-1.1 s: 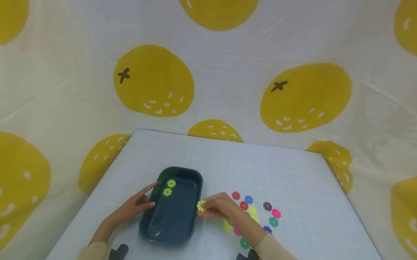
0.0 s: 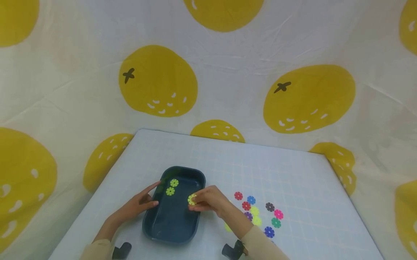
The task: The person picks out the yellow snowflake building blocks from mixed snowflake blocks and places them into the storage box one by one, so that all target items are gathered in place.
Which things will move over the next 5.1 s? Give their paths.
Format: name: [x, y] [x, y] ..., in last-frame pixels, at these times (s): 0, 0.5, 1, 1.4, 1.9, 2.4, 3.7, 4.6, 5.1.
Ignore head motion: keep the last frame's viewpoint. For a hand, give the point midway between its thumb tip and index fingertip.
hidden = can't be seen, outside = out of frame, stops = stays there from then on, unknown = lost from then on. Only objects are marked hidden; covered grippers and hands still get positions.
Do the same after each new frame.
yellow snowflake block: [192, 199] [184, 197] [177, 196] [174, 193] [169, 192] [167, 191] [165, 200] stops
right hand: [189, 200] [181, 197] [175, 197] [171, 196] [168, 193] [167, 192] [166, 202] [172, 186] [198, 181]

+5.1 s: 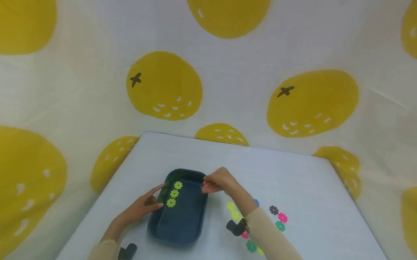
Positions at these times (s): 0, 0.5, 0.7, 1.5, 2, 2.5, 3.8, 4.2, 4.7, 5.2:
right hand: [202, 183] [229, 200] [232, 204] [230, 208] [230, 207] [231, 208] [232, 205] [230, 205] [226, 206] [224, 206]

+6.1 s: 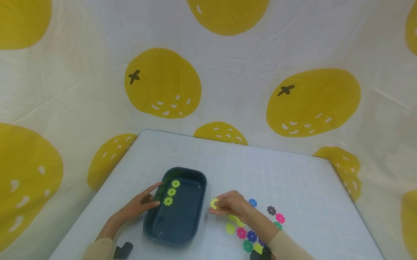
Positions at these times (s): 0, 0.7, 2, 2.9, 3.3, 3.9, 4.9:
yellow snowflake block: [214, 203] [204, 201] [190, 205] [180, 206] [174, 208] [171, 206] [165, 203]
right hand: [211, 204] [201, 202] [185, 207] [177, 208] [172, 211] [169, 209] [163, 205]

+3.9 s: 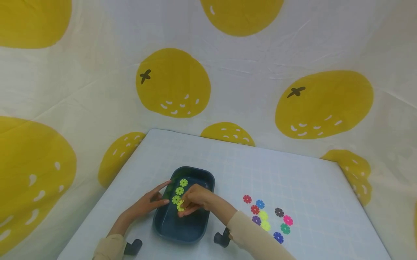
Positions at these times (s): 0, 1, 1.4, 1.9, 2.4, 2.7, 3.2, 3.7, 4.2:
yellow snowflake block: [180, 205] [175, 201] [172, 200] [171, 200] [171, 206] [172, 208] stops
right hand: [178, 207] [172, 203] [171, 202] [170, 203] [170, 210] [170, 211] [170, 213] [176, 205] [176, 193]

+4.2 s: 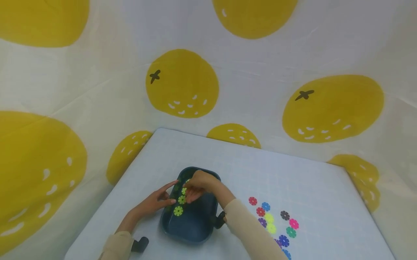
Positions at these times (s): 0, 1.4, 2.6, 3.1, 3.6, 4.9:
yellow snowflake block: hidden [245, 229] [246, 230] [247, 228] [244, 223] [237, 216]
right hand: [184, 192] [243, 231] [244, 233] [244, 233] [243, 226] [234, 217]

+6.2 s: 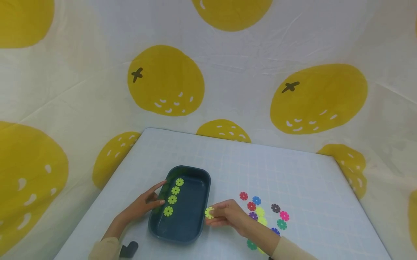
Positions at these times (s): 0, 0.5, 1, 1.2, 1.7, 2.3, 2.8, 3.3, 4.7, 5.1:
yellow snowflake block: [209, 212] [202, 213] [197, 213] [194, 213] [188, 213] [182, 214] [178, 209] [173, 208] [167, 208] [164, 213]
right hand: [207, 214] [199, 215] [194, 214] [191, 215] [185, 215] [178, 216] [174, 212] [169, 211] [163, 211] [162, 217]

